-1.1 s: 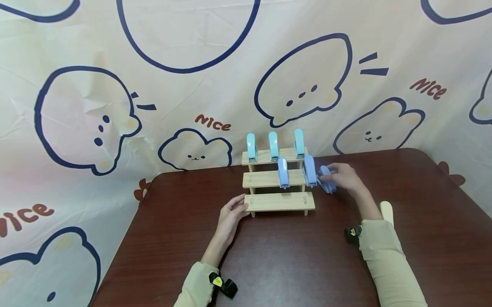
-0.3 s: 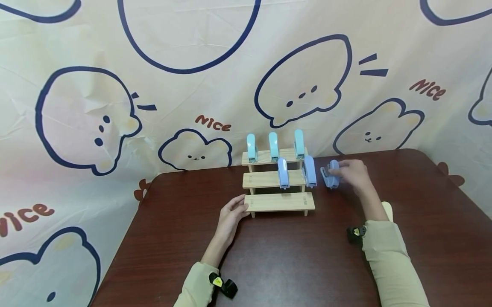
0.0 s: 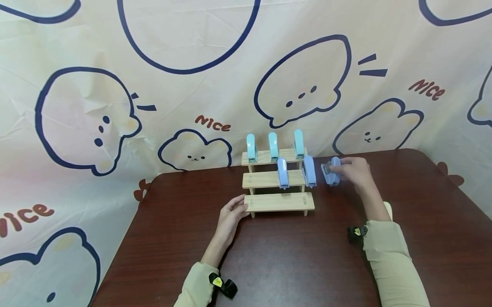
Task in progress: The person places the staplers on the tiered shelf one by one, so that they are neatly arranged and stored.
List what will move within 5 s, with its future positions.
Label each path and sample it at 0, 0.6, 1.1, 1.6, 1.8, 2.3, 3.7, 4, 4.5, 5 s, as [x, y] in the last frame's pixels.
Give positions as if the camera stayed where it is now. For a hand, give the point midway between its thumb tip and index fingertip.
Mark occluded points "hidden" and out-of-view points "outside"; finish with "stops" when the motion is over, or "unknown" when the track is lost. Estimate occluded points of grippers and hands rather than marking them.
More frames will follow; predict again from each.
periwinkle blue stapler: [332, 171] [335, 161] [336, 154] [334, 150] [331, 150] [317, 150] [263, 170] [262, 173] [260, 176] [257, 175]
right hand: [330, 164] [335, 152] [337, 144] [335, 140] [332, 139] [318, 140] [258, 162] [255, 165] [253, 170] [249, 168]

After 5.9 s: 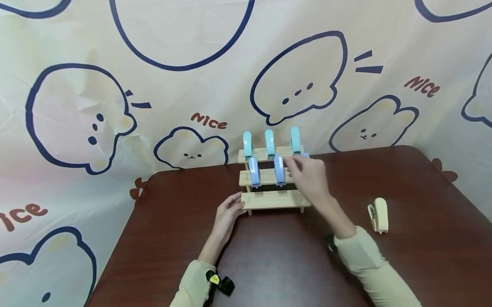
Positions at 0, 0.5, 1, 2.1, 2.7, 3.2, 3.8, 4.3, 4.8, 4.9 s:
cream stapler: [379, 215] [379, 215] [379, 215] [369, 201] [364, 199] [367, 189] [365, 179] [360, 173] [354, 173] [352, 174]
right hand: [280, 159] [331, 163] [364, 174] [362, 196] [353, 194] [362, 182] [361, 172] [357, 164] [350, 163] [349, 164]

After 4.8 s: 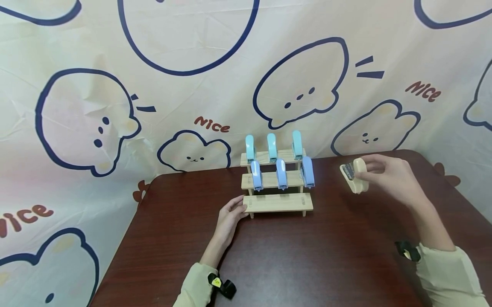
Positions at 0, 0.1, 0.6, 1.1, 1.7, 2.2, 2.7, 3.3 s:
cream stapler: [355, 176] [354, 176] [343, 180] [328, 188] [310, 200] [304, 202] stops
right hand: [352, 167] [350, 167] [340, 172] [324, 180] [304, 191] [298, 193] [296, 194] [298, 200]

